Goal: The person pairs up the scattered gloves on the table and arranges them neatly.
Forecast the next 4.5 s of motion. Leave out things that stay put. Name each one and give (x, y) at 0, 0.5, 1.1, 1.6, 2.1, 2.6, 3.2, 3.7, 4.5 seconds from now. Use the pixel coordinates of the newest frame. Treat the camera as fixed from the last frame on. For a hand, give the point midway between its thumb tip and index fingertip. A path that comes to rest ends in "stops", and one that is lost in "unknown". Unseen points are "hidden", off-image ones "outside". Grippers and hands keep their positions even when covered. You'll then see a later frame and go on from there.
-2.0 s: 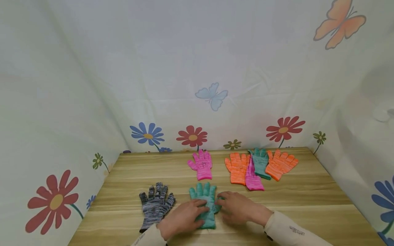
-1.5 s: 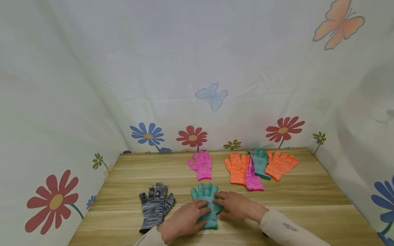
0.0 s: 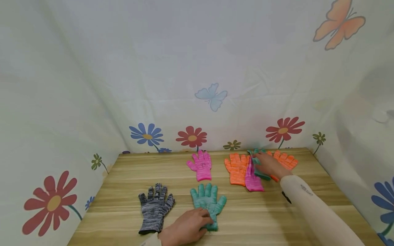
teal knit glove: (259, 164) (258, 165) (258, 165) (257, 163) (255, 159) (251, 158) (236, 171) (219, 184) (207, 202)
right hand: (248, 160) (250, 164) (251, 163) (252, 158) (252, 154) (249, 153) (233, 163) (217, 175) (203, 196)

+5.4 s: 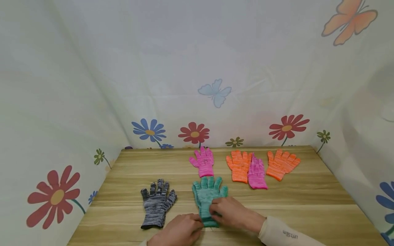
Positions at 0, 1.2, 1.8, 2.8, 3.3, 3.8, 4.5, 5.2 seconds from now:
teal knit glove: (208, 200) (210, 203) (210, 204) (200, 201) (195, 202) (194, 210) stops
left hand: (199, 228) (200, 225) (203, 214) (195, 211) (190, 211) (193, 197) (197, 170) (200, 159)
right hand: (209, 215) (212, 225) (213, 210) (223, 197) (225, 195) (227, 191) (228, 187) (230, 187)

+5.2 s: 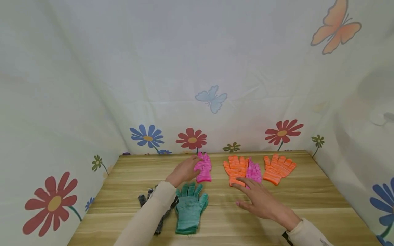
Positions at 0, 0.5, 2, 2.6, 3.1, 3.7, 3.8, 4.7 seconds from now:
pink knit glove: (204, 167) (204, 168) (205, 168) (210, 167) (216, 173) (226, 193) (227, 196) (228, 206)
left hand: (198, 164) (199, 166) (200, 167) (206, 166) (212, 173) (221, 191) (222, 195) (221, 219)
right hand: (228, 191) (229, 192) (231, 194) (233, 193) (235, 192) (236, 191) (236, 191) (231, 203)

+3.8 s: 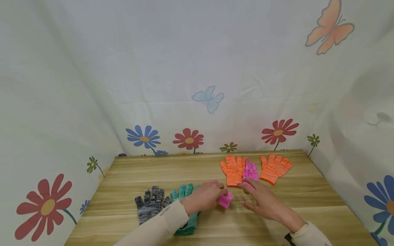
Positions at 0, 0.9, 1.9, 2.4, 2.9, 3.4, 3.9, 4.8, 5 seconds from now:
pink knit glove: (224, 196) (226, 205) stops
pink knit glove: (251, 173) (251, 173) (251, 173) (251, 173) (249, 175) (248, 176) (249, 176) (247, 176) (241, 177)
left hand: (219, 195) (219, 219) (225, 232) (226, 236) stops
right hand: (234, 191) (229, 203) (227, 204) (236, 185) (241, 177) (242, 178) (244, 178) (242, 174) (237, 175)

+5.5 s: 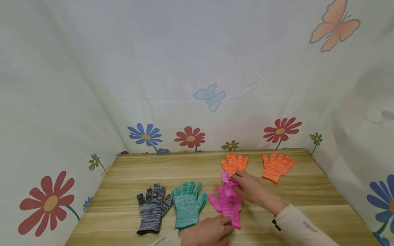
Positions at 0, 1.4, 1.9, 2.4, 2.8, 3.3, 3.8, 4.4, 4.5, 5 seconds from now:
pink knit glove: (230, 187) (226, 195) (226, 196) (227, 199) (227, 199) (227, 203) stops
right hand: (226, 183) (225, 207) (227, 208) (225, 214) (223, 219) (228, 193) (225, 184) (219, 179) (217, 181) (216, 180)

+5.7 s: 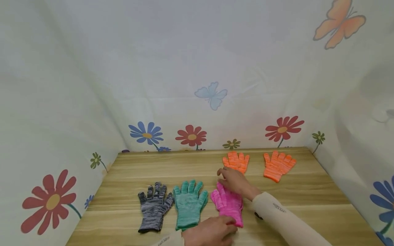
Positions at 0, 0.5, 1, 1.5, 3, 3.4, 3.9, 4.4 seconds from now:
teal knit glove: (189, 204) (189, 204) (189, 204) (188, 196) (181, 192) stops
pink knit glove: (229, 203) (229, 206) (227, 203) (226, 203) (218, 204) stops
left hand: (231, 233) (232, 234) (230, 229) (201, 205) (199, 199) (208, 187) (223, 173) (228, 169)
right hand: (214, 178) (210, 188) (226, 202) (224, 208) (222, 193) (230, 187) (240, 188) (246, 193)

